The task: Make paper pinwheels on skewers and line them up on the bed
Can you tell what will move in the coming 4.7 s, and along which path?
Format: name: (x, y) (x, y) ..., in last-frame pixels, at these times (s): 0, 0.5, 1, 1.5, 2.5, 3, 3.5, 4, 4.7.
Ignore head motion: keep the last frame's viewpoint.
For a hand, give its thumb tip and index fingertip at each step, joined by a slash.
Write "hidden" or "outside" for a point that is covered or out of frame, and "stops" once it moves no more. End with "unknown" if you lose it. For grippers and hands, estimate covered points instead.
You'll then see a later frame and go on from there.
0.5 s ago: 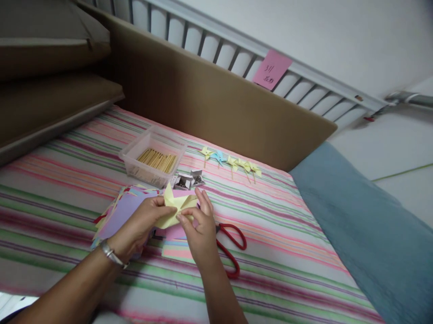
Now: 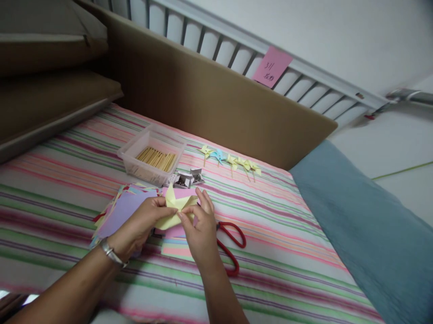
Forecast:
yellow paper pinwheel: (177, 207) (177, 209) (180, 223) (185, 210) (167, 201) (175, 208) (175, 210) (176, 207) (172, 205)
left hand: (182, 209)/(180, 209) (182, 212)/(180, 211) (183, 226)/(180, 227) (192, 214)/(194, 206) (171, 202)/(172, 201) (183, 210)/(184, 207) (183, 213)/(185, 210) (180, 207)/(181, 205) (175, 206)/(175, 203)
right hand: (182, 213)/(180, 216) (183, 214)/(182, 217) (186, 225)/(183, 198) (190, 210)/(200, 190) (179, 216)/(177, 215) (184, 212)/(180, 214) (185, 211)/(183, 215) (194, 206)/(194, 208) (183, 211)/(180, 210)

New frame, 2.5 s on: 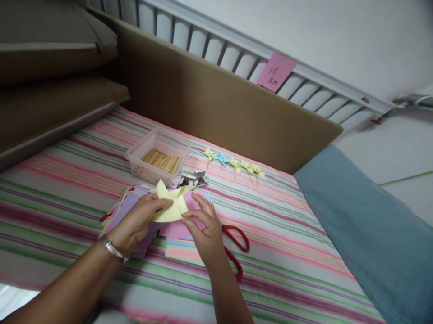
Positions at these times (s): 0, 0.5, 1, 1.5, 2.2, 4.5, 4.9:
yellow paper pinwheel: (172, 202) (180, 210) (180, 212) (181, 209) (177, 207) (135, 173) (132, 173)
left hand: (176, 204)/(177, 203) (188, 212)/(188, 209) (188, 215)/(189, 212) (185, 209)/(186, 207) (180, 208)/(180, 205) (136, 176)/(135, 181) (134, 177)/(134, 181)
right hand: (184, 218)/(182, 217) (188, 214)/(185, 216) (189, 213)/(187, 217) (199, 209)/(199, 211) (188, 213)/(185, 213) (179, 181)/(183, 179) (182, 180)/(186, 179)

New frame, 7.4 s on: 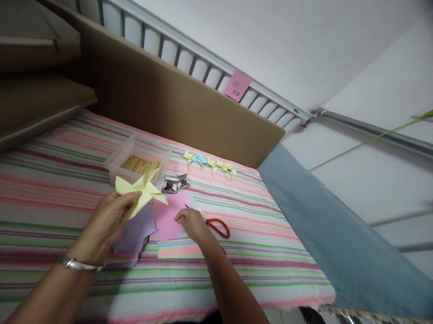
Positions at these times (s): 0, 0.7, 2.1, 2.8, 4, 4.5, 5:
yellow paper pinwheel: (142, 191) (143, 193) (174, 210) (173, 210) (174, 212) (177, 215) (177, 216)
small metal thumbtack: (177, 221) (179, 225) (179, 213) (179, 212) (180, 214) (184, 216) (184, 216)
left hand: (145, 195)/(143, 193) (148, 197)/(144, 196) (183, 208)/(181, 204) (182, 208)/(181, 204) (183, 212)/(182, 209) (187, 214)/(186, 211) (186, 216)/(186, 212)
right hand: (180, 219)/(173, 221) (182, 224)/(176, 224) (182, 214)/(179, 215) (183, 214)/(180, 215) (183, 215)/(184, 216) (186, 215)/(188, 217) (185, 216)/(188, 218)

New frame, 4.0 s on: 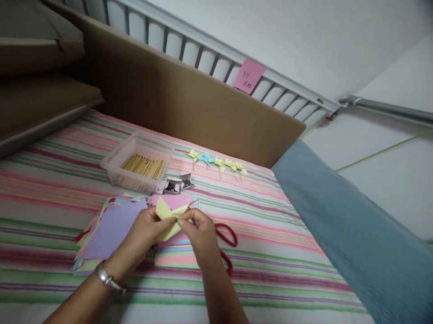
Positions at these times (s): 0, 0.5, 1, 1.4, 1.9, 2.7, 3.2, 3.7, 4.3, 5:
yellow paper pinwheel: (170, 217) (173, 220) (173, 221) (173, 221) (169, 217) (163, 216) (47, 165) (12, 164) (50, 177) (174, 232)
left hand: (180, 217)/(180, 213) (183, 220)/(184, 216) (182, 222)/(184, 217) (182, 221)/(183, 214) (180, 217)/(180, 211) (168, 214)/(164, 212) (57, 171)/(44, 161) (20, 165)/(5, 159) (61, 173)/(70, 170) (174, 228)/(175, 231)
right hand: (180, 220)/(182, 222) (182, 221)/(186, 223) (182, 222)/(185, 225) (181, 223)/(185, 225) (182, 222)/(182, 214) (174, 222)/(173, 221) (148, 164)/(143, 164) (131, 168)/(134, 165) (137, 152)/(137, 152) (183, 215)/(179, 215)

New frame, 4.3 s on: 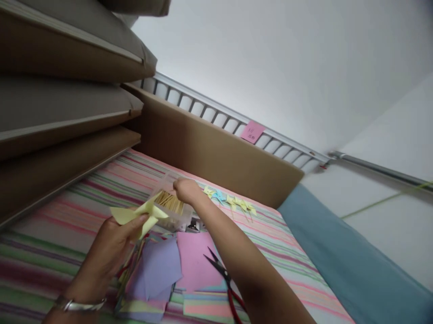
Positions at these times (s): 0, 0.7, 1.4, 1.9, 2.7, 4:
yellow paper pinwheel: (142, 216) (218, 273) (220, 266) (219, 267) (218, 266) (208, 254)
left hand: (151, 214)/(151, 210) (219, 269)/(220, 272) (215, 259)/(218, 260) (215, 258)/(218, 261) (214, 258)/(216, 261) (208, 250)/(203, 249)
right hand: (175, 191)/(174, 191) (222, 256)/(217, 256) (223, 258)/(220, 259) (220, 258)/(217, 261) (219, 259)/(216, 260) (217, 261)/(212, 253)

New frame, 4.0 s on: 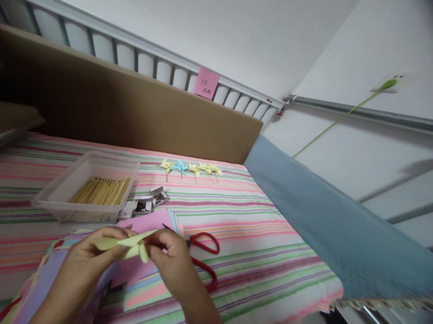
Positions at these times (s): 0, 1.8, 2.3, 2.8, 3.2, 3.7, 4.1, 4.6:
yellow paper pinwheel: (133, 244) (235, 172) (227, 170) stops
purple paper square: (49, 279) (49, 279) (49, 279) (49, 279) (49, 279) (49, 279) (73, 278) (108, 247)
right hand: (149, 247)/(139, 241) (233, 187)/(235, 188) (230, 180)/(232, 180) (235, 193)/(236, 194) (228, 223)/(226, 221) (123, 265)/(125, 246) (110, 264)/(114, 245) (143, 237)/(145, 233)

